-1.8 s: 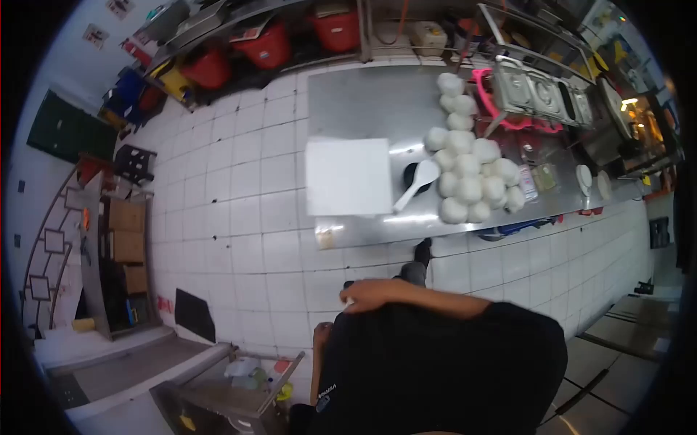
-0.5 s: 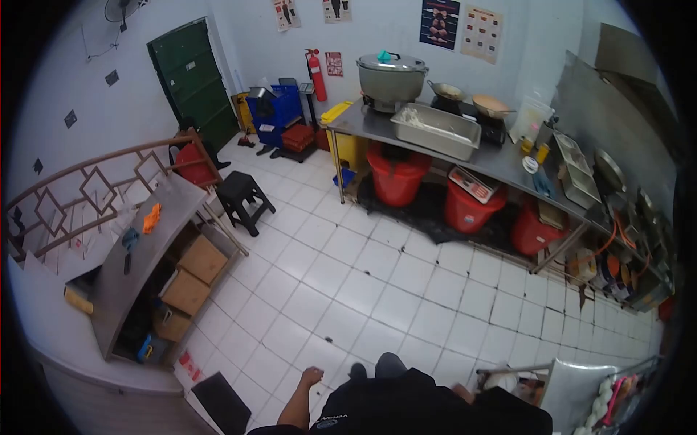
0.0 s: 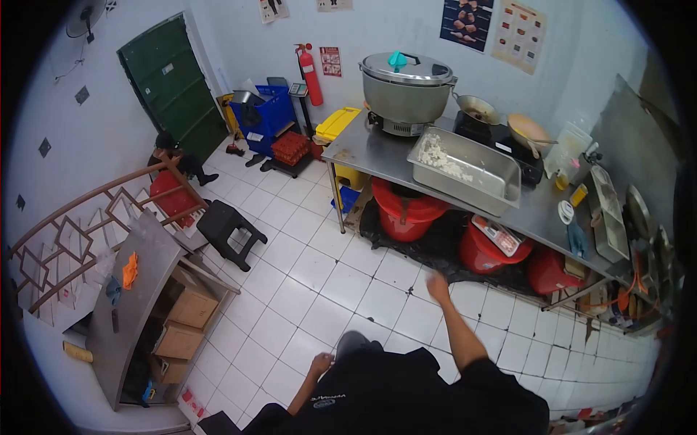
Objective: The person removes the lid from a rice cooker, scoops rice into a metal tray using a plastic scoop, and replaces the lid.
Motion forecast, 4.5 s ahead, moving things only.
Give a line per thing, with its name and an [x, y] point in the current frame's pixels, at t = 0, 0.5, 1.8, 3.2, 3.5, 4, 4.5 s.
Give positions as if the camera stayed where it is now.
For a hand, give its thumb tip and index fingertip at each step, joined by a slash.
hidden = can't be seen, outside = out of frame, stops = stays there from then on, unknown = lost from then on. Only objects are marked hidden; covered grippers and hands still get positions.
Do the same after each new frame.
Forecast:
round steel rice cooker lid: [406, 67] [406, 67] [357, 46] [346, 120] stops
teal plastic scoop: [397, 60] [393, 53] [384, 132] [397, 59] [413, 86] [414, 96] [407, 93]
left hand: [333, 357]/[333, 358] [298, 219]/[299, 225] [357, 15]/[361, 15] [352, 113]/[349, 114] [355, 79]/[358, 74] [362, 88]/[371, 89] [363, 86]/[372, 82]
right hand: [428, 286]/[430, 285] [389, 55]/[401, 52] [369, 129]/[370, 131] [388, 55]/[394, 55] [410, 78]/[413, 80] [412, 90]/[414, 91] [403, 89]/[406, 88]

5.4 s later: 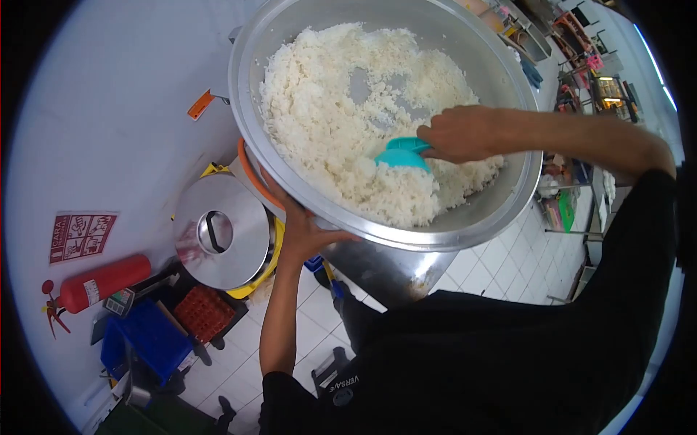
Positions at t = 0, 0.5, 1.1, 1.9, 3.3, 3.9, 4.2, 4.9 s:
teal plastic scoop: [405, 153] [423, 165] [492, 167] [495, 161] [353, 125] [374, 148] [363, 147] [387, 154]
rectangular metal tray: [553, 179] [553, 179] [553, 179] [546, 155] [519, 182] stops
left hand: [351, 231]/[300, 176] [357, 241]/[269, 170] [362, 242]/[314, 222] [506, 200]/[501, 201] [424, 248]/[308, 219] [423, 249]/[305, 216] [410, 249]/[311, 208] [412, 249]/[308, 209]
right hand: [428, 159]/[442, 141] [421, 185]/[450, 177] [501, 176]/[525, 178] [508, 170]/[508, 161] [374, 120]/[382, 106] [395, 147]/[414, 135] [375, 139]/[384, 126] [415, 157]/[426, 144]

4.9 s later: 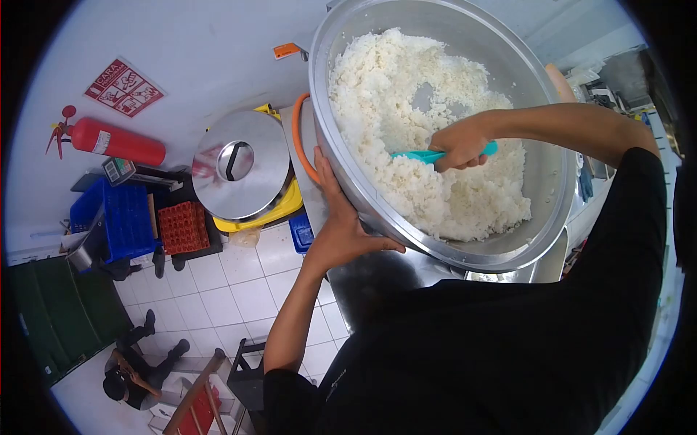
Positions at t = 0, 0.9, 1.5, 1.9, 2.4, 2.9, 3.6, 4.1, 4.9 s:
teal plastic scoop: [419, 157] [484, 146] [578, 253] [532, 226] [592, 214] [497, 164] [477, 179] [486, 185] [508, 183]
left hand: [396, 253]/[325, 163] [398, 254]/[326, 161] [377, 238]/[375, 225] [372, 231]/[362, 201] [387, 237]/[332, 165] [436, 266]/[350, 198] [432, 260]/[350, 201] [420, 259]/[341, 191] [412, 250]/[391, 205]
right hand: [442, 172]/[458, 167] [489, 158]/[513, 153] [576, 263]/[571, 258] [525, 248]/[530, 247] [588, 238]/[587, 233] [523, 158]/[538, 157] [493, 183]/[510, 182] [497, 195]/[506, 195] [493, 199]/[510, 195]

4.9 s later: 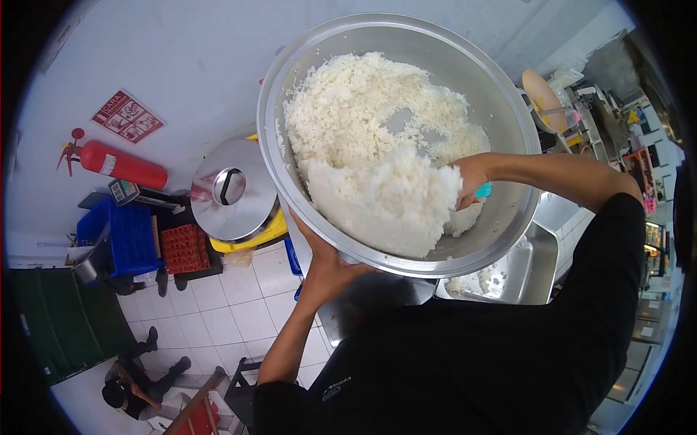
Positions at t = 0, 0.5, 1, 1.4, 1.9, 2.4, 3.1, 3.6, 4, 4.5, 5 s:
teal plastic scoop: [457, 189] [520, 186] [514, 238] [509, 260] [492, 270] [488, 120] [387, 69] [387, 142] [396, 113] [385, 191] [404, 183]
left hand: [370, 261]/[348, 220] [367, 263]/[345, 224] [372, 265]/[356, 235] [373, 262]/[337, 220] [375, 263]/[322, 215] [376, 267]/[290, 208] [361, 266]/[284, 188] [363, 265]/[281, 184] [361, 265]/[283, 188] stops
right hand: [443, 207]/[460, 201] [491, 187]/[509, 186] [555, 288]/[556, 293] [512, 277]/[518, 274] [500, 278]/[504, 271] [520, 130]/[522, 121] [407, 70]/[403, 64] [414, 123]/[411, 115] [419, 112]/[420, 107] [400, 195]/[409, 191] [422, 207]/[440, 190]

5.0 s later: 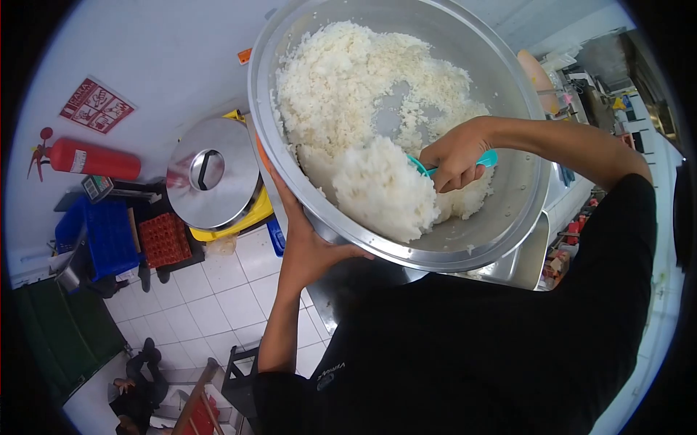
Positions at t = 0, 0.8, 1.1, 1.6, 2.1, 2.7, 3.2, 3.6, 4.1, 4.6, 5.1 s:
teal plastic scoop: [419, 167] [510, 227] [527, 222] [586, 207] [457, 87] [462, 127] [439, 183] [418, 174] [467, 160] [605, 209] [505, 242]
left hand: [368, 257]/[279, 175] [343, 241]/[321, 205] [344, 239]/[315, 198] [355, 245]/[298, 183] [410, 276]/[317, 220] [408, 252]/[375, 227] [410, 251]/[334, 229] [404, 255]/[387, 232] [399, 251]/[386, 232] [413, 254]/[335, 228] [415, 252]/[349, 231]
right hand: [439, 195]/[459, 177] [513, 249]/[517, 241] [520, 246]/[525, 242] [584, 224]/[585, 215] [479, 90]/[478, 84] [479, 121]/[490, 117] [465, 177]/[483, 174] [426, 186]/[434, 185] [453, 169]/[462, 170] [596, 207]/[591, 195] [506, 254]/[511, 250]

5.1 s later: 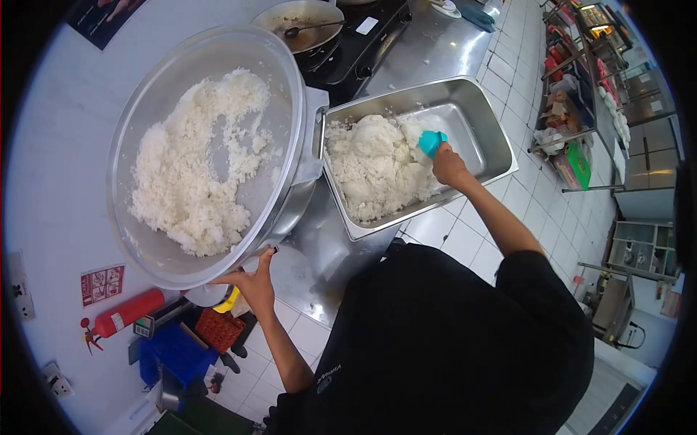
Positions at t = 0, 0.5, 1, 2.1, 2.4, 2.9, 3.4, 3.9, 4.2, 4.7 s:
teal plastic scoop: [432, 142] [432, 136] [201, 95] hidden hidden hidden [418, 149] [433, 137] [220, 77] [173, 115]
left hand: [269, 249]/[205, 271] [268, 248]/[203, 277] [261, 261]/[191, 284] [249, 269]/[223, 251] [250, 268]/[213, 253] [248, 266]/[212, 254] [245, 263]/[189, 261] [244, 262]/[183, 276] [244, 266]/[175, 278] [246, 266]/[188, 265]
right hand: [443, 154]/[447, 145] [449, 141]/[453, 141] [235, 72]/[236, 58] [230, 205]/[227, 199] [219, 198]/[217, 195] [357, 84]/[335, 73] [445, 162]/[443, 148] [453, 139]/[451, 125] [261, 54]/[256, 35] [185, 89]/[164, 95]

